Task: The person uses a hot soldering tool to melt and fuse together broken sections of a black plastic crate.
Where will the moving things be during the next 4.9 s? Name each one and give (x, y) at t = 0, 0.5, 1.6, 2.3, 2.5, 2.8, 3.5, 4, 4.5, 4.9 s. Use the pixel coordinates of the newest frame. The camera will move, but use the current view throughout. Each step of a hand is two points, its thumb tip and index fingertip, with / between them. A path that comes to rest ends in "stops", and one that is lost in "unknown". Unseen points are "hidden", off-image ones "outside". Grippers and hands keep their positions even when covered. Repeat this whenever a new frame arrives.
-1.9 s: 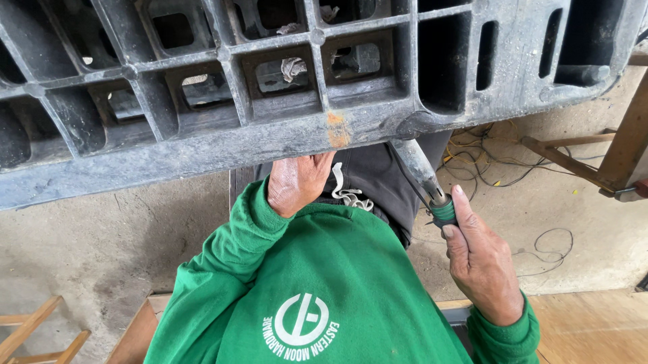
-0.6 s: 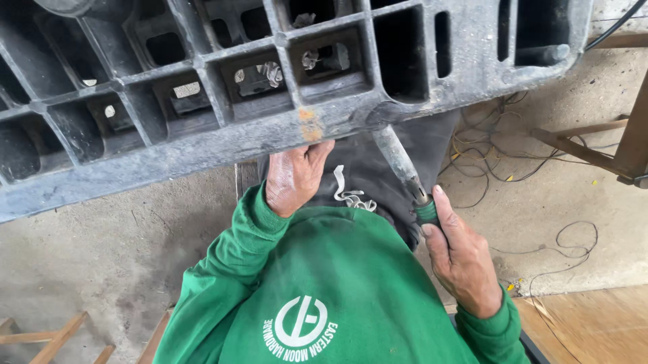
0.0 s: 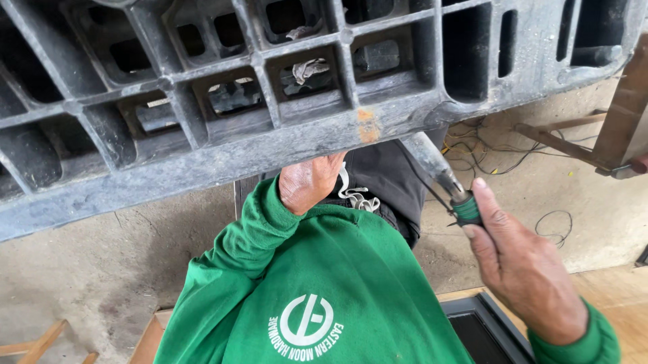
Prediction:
soldering iron with green handle: (453, 188) (471, 180) (478, 175) (480, 173) (475, 174) (464, 185) (486, 176) (482, 171) (449, 189) (419, 193)
right hand: (467, 230)/(480, 180) (494, 224)/(498, 164) (501, 223)/(506, 161) (503, 219)/(509, 158) (500, 220)/(504, 163) (490, 229)/(492, 177) (510, 220)/(511, 159) (508, 214)/(505, 153) (461, 228)/(477, 184) (423, 231)/(446, 194)

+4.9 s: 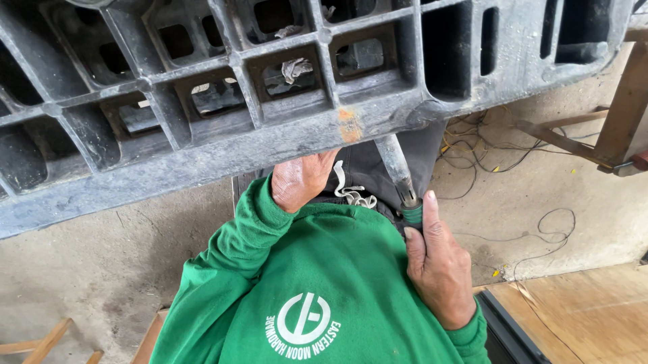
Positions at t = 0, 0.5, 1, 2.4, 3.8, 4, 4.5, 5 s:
soldering iron with green handle: (406, 191) (424, 207) (416, 195) (418, 192) (438, 184) (421, 189) (426, 194) (429, 210)
left hand: (331, 146)/(344, 119) (333, 147)/(345, 122) (333, 152)/(341, 129) (334, 149)/(341, 124) (336, 154)/(339, 129) (333, 152)/(340, 125) (348, 149)/(350, 147) (362, 165)/(356, 164)
right hand: (411, 229)/(432, 192) (432, 243)/(446, 208) (425, 230)/(438, 195) (429, 233)/(441, 191) (449, 227)/(465, 180) (433, 225)/(444, 187) (435, 224)/(448, 192) (440, 239)/(450, 210)

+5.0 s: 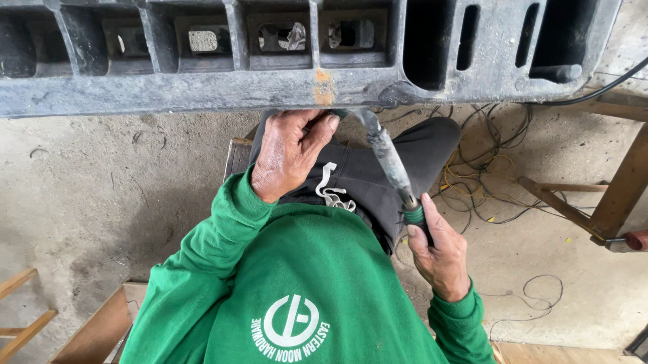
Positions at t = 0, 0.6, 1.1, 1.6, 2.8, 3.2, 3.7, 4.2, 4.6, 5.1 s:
soldering iron with green handle: (406, 193) (408, 190) (395, 187) (393, 187) (444, 164) (448, 181) (387, 196) (412, 189) (409, 191) (413, 186)
crumpled gray rag: (295, 36) (295, 36) (295, 36) (295, 36) (295, 36) (295, 36) (323, 61) (354, 89) (344, 96) (332, 105)
dark green plastic strip: (339, 113) (339, 109) (331, 109) hidden hidden (328, 110) (298, 135) hidden hidden hidden
left hand: (334, 119)/(331, 122) (331, 118)/(332, 122) (322, 114)/(326, 116) (318, 114)/(324, 113) (317, 113)/(320, 111) (316, 118)/(314, 121) (277, 30)/outside (352, 107)/(352, 87) (353, 101)/(354, 84) (334, 104)/(329, 92)
right hand: (414, 224)/(426, 194) (414, 221)/(428, 191) (404, 227)/(417, 189) (398, 226)/(413, 188) (466, 205)/(473, 152) (468, 230)/(473, 186) (387, 233)/(388, 204) (407, 228)/(407, 198) (407, 227)/(407, 196) (410, 222)/(409, 192)

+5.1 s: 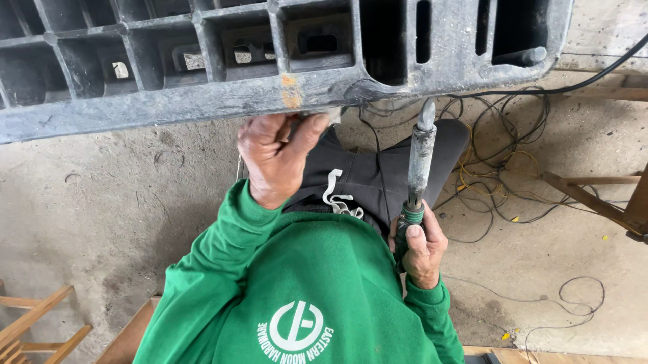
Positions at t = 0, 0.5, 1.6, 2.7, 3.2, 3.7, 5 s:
soldering iron with green handle: (416, 190) (414, 188) (418, 191) (383, 183) (377, 177) (386, 174) (401, 189)
crumpled gray rag: (326, 115) (319, 115) (365, 108) hidden hidden hidden hidden
left hand: (327, 115)/(321, 104) (352, 115)/(347, 103) (352, 120)/(353, 100) (316, 120)/(319, 108) (314, 132)/(324, 114) (312, 134)/(325, 115) (320, 106)/(307, 121)
right hand: (414, 227)/(413, 196) (412, 227)/(412, 195) (413, 227)/(415, 196) (386, 215)/(400, 184) (382, 216)/(397, 176) (390, 215)/(410, 172) (401, 229)/(415, 200)

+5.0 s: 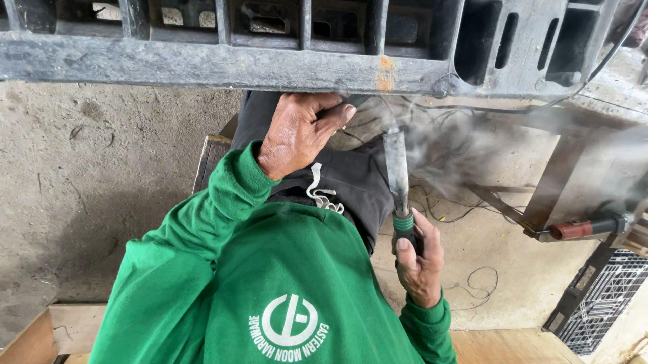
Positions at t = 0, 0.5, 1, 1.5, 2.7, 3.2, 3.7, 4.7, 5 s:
soldering iron with green handle: (401, 200) (392, 198) (395, 197) (415, 196) (426, 197) (426, 198) (435, 197) (440, 203) (426, 202)
left hand: (351, 110)/(331, 123) (349, 116)/(350, 109) (345, 117)/(350, 104) (343, 117)/(350, 107) (339, 138)/(351, 120) (342, 137)/(352, 121) (345, 133)/(352, 119) (340, 140)/(349, 118) (337, 134)/(343, 124)
right hand: (398, 239)/(414, 212) (394, 234)/(412, 213) (398, 233)/(415, 212) (424, 237)/(438, 205) (440, 240)/(453, 205) (440, 240)/(452, 205) (450, 238)/(457, 202) (457, 243)/(465, 207) (437, 240)/(450, 210)

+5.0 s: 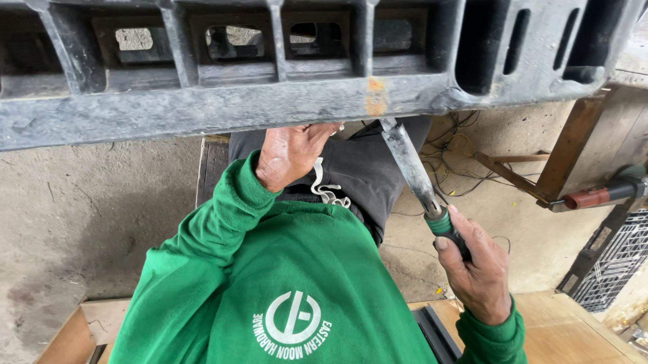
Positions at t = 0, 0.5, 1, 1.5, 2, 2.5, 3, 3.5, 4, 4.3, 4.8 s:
soldering iron with green handle: (428, 200) (426, 197) (426, 193) (426, 197) (428, 198) (438, 199) (435, 196) (435, 195) (424, 188) (415, 193) (415, 192)
left hand: (333, 129)/(339, 118) (333, 130)/(338, 118) (325, 132)/(339, 114) (336, 133)/(342, 121) (334, 133)/(340, 117) (331, 133)/(344, 112) (329, 131)/(343, 111) (329, 131)/(342, 111) (333, 125)/(340, 115) (344, 113)/(348, 100) (343, 111)/(348, 99)
right hand: (440, 240)/(454, 209) (436, 235)/(450, 203) (441, 235)/(454, 202) (437, 236)/(452, 206) (438, 238)/(453, 206) (450, 242)/(466, 206) (449, 238)/(463, 202) (448, 234)/(462, 199) (435, 227)/(449, 195) (422, 227)/(438, 201) (422, 224)/(438, 198)

